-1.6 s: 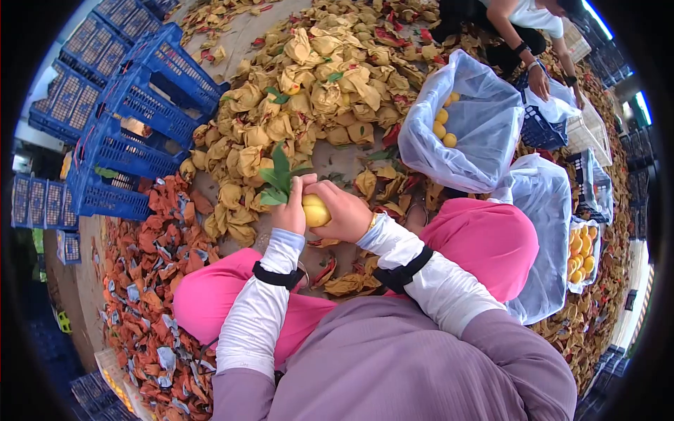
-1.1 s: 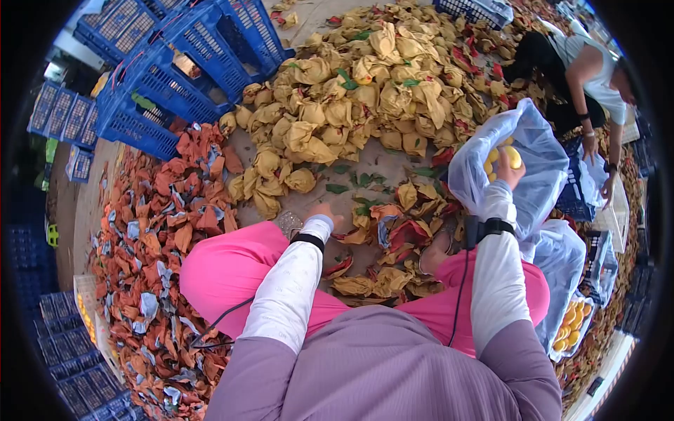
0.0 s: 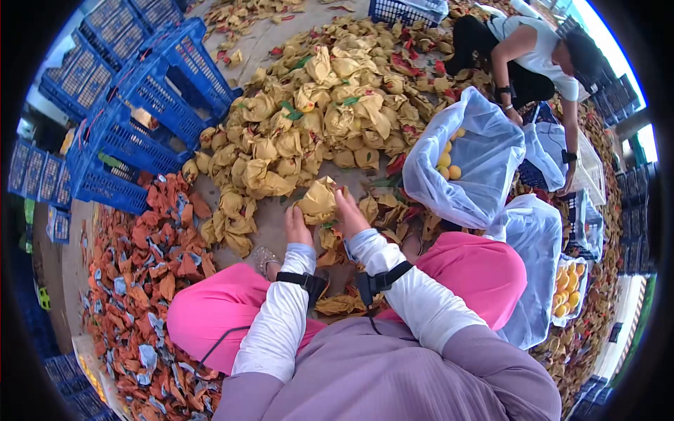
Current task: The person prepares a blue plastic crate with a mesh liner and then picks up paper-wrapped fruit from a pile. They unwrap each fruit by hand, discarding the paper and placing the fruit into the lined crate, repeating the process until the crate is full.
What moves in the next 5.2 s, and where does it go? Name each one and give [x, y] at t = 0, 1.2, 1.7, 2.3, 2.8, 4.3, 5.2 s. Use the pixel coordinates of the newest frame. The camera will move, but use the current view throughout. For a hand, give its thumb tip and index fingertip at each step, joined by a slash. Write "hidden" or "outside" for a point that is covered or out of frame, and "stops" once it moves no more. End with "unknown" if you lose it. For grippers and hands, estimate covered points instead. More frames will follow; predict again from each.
yellow peach: hidden [336, 220] [341, 236] [448, 144] hidden hidden hidden
tan paper fruit wrapper: [318, 201] [367, 210] hidden hidden hidden hidden hidden
yellow peach: hidden hidden hidden hidden hidden [350, 205] [397, 160]
tan paper fruit wrapper: hidden hidden hidden [228, 205] [232, 201] [333, 201] hidden
left hand: [294, 209]/[299, 205] [290, 196]/[304, 219] [331, 207]/[323, 220] [311, 231]/[298, 220] [238, 205]/[223, 212] [308, 191]/[311, 185] [322, 179]/[327, 179]
right hand: [344, 190]/[342, 187] [353, 208]/[339, 192] [350, 209]/[330, 215] [455, 138]/[451, 136] [447, 161]/[452, 160] [372, 192]/[353, 187] [397, 158]/[408, 147]

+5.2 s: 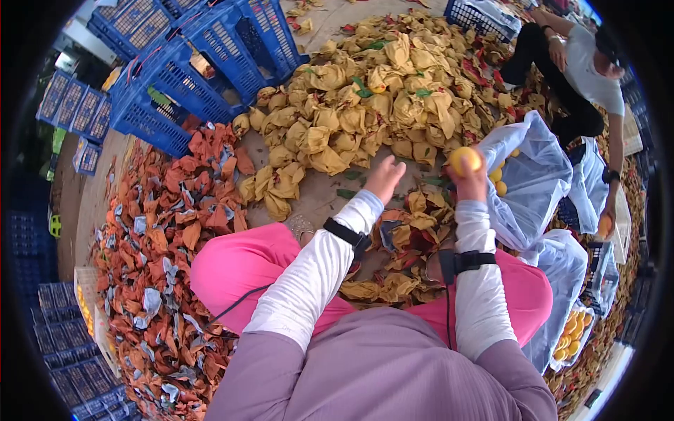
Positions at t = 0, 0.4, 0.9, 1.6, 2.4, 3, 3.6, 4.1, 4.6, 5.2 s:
yellow peach: [464, 161] [516, 193] hidden hidden hidden hidden hidden hidden hidden hidden
tan paper fruit wrapper: [277, 205] [274, 198] [291, 206] [440, 214] [444, 227] [436, 216] [430, 214] [440, 216] [428, 232] [406, 185]
left hand: [390, 161]/[391, 162] [288, 195]/[266, 198] [295, 201]/[284, 210] [394, 198]/[394, 180] [415, 198]/[414, 174] [408, 197]/[412, 181] [408, 207]/[418, 189] [401, 190]/[414, 190] [431, 213]/[426, 196] [390, 168]/[391, 170]
right hand: [466, 160]/[476, 152] [510, 184]/[524, 184] [511, 174]/[518, 172] [408, 216]/[430, 164] [415, 221]/[433, 181] [407, 218]/[438, 191] [420, 213]/[428, 204] [460, 193]/[459, 182] [456, 208]/[441, 190] [418, 215]/[415, 186]

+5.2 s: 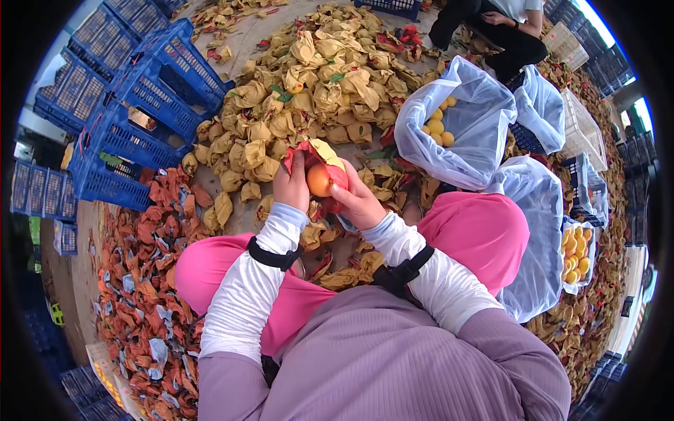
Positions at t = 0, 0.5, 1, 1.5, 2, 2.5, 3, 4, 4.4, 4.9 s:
yellow peach: [320, 180] [340, 174] [351, 181] [446, 122] hidden hidden hidden hidden hidden hidden
tan paper fruit wrapper: [318, 159] [313, 169] [311, 162] [340, 214] hidden hidden hidden hidden hidden hidden
yellow peach: hidden hidden hidden hidden hidden hidden hidden [338, 193] [354, 201] [388, 180]
tan paper fruit wrapper: [265, 208] [265, 208] [265, 208] [265, 208] [272, 202] [312, 173] [329, 181] [322, 178] [307, 162] hidden
left hand: [296, 149]/[305, 152] [289, 158]/[289, 148] [273, 157]/[265, 140] [309, 212]/[298, 203] [268, 209]/[263, 209] [300, 169]/[293, 169] [340, 190]/[308, 167] [310, 180]/[310, 168] [255, 161]/[252, 151] [325, 188]/[320, 174]
right hand: [334, 181]/[328, 157] [370, 155]/[338, 158] [367, 159]/[340, 163] [441, 114]/[446, 115] [435, 124]/[439, 122] [317, 185]/[323, 153] [337, 187]/[332, 162] [360, 171]/[332, 173] [374, 167]/[344, 172] [400, 185]/[387, 139]

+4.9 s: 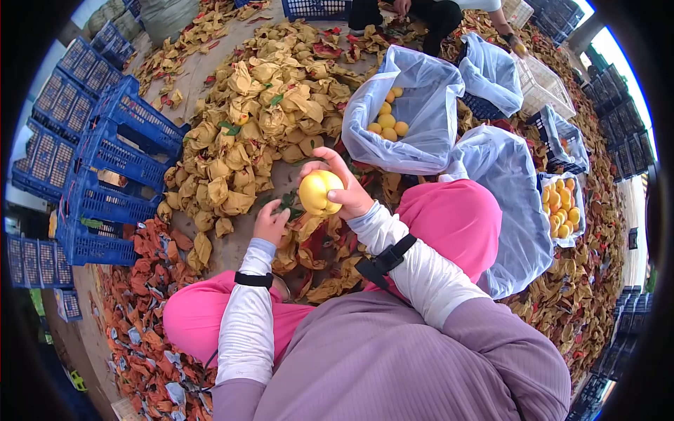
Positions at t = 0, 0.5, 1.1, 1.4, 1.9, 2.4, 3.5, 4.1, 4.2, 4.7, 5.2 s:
yellow peach: [320, 193] [299, 187] [382, 127] [379, 122] hidden hidden hidden hidden hidden hidden hidden
tan paper fruit wrapper: [217, 191] [217, 191] [217, 191] [216, 188] [220, 172] [268, 183] [260, 204] [257, 204] [258, 202] [313, 163] [317, 158]
left hand: [280, 210]/[274, 199] [290, 198]/[283, 173] [234, 219]/[222, 221] [223, 197]/[211, 192] [212, 188]/[221, 183] [248, 205]/[248, 196] [260, 194]/[248, 200] [268, 191]/[243, 201] [266, 189]/[246, 202] [280, 206]/[265, 211] [277, 205]/[267, 186]
right hand: [329, 195]/[313, 153] [296, 206]/[294, 162] [381, 128]/[384, 122] [380, 124]/[380, 123] [299, 129]/[299, 113] [269, 196]/[272, 166] [263, 189]/[258, 186] [262, 189]/[257, 184] [266, 181]/[261, 180] [317, 143]/[307, 148] [325, 134]/[313, 139]

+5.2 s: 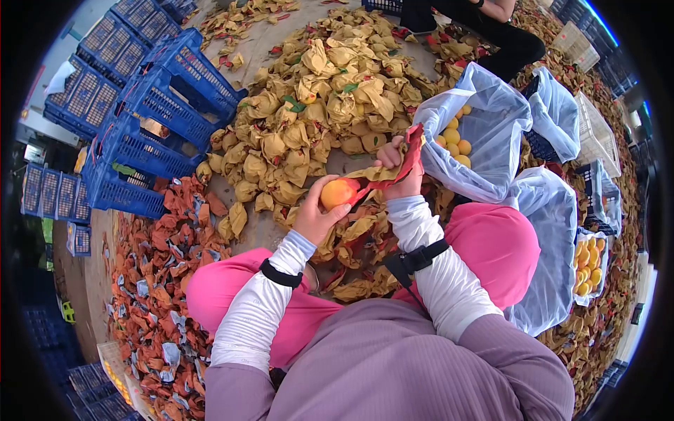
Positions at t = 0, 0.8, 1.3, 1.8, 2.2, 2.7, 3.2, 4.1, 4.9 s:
yellow peach: [339, 194] [315, 203] [343, 179] [468, 119] hidden hidden hidden hidden hidden
tan paper fruit wrapper: [398, 165] [352, 219] hidden hidden hidden hidden hidden hidden hidden
red paper scrap: hidden [325, 187] [326, 193] [369, 158] [369, 158] hidden hidden hidden hidden
tan paper fruit wrapper: hidden hidden hidden hidden hidden hidden [307, 199] [334, 169] [369, 152]
left hand: [347, 203]/[337, 179] [304, 182]/[319, 205] [316, 187]/[328, 208] [306, 223]/[294, 226] [299, 217]/[291, 215] [278, 195]/[270, 188] [302, 193]/[297, 188] [336, 167]/[332, 154] [349, 169]/[340, 172]
right hand: [411, 143]/[397, 144] [357, 179]/[359, 162] [337, 190]/[340, 164] [458, 110]/[470, 112] [446, 136]/[455, 134] [450, 133]/[452, 135] [424, 131]/[427, 127] [348, 169]/[343, 158] [393, 142]/[379, 138]

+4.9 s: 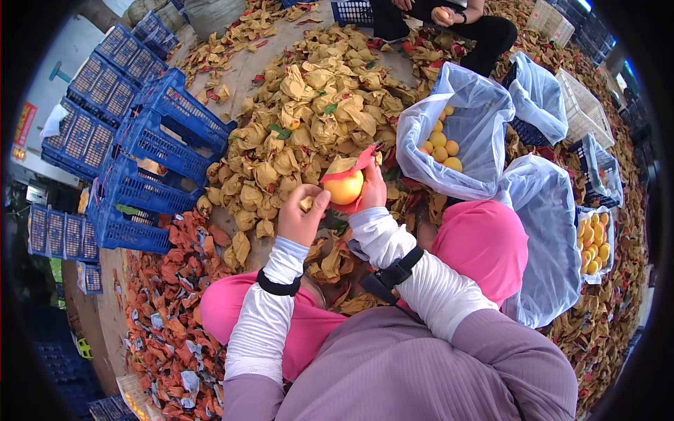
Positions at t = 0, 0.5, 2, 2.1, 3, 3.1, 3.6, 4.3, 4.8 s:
yellow peach: [343, 186] [312, 197] [438, 151] [441, 146] hidden hidden hidden hidden hidden
tan paper fruit wrapper: [356, 168] [367, 176] [380, 224] [380, 224] [380, 224] hidden hidden hidden hidden
paper-wrapped fruit: hidden [264, 229] [264, 229] [264, 229] [292, 203] [304, 199] [308, 217] [311, 205] [310, 203]
left hand: [327, 192]/[322, 195] [297, 196]/[321, 193] [276, 248]/[273, 254] [276, 241]/[270, 249] [271, 209]/[281, 209] [279, 205]/[289, 204] [322, 207]/[316, 190] [280, 192]/[291, 195] [316, 206]/[306, 192]
right hand: [370, 158]/[358, 156] [371, 152]/[368, 150] [432, 151]/[445, 143] [433, 149]/[439, 148] [357, 151]/[360, 141] [329, 177]/[327, 165] [326, 198]/[316, 196] [309, 230]/[319, 192] [323, 202]/[319, 187]

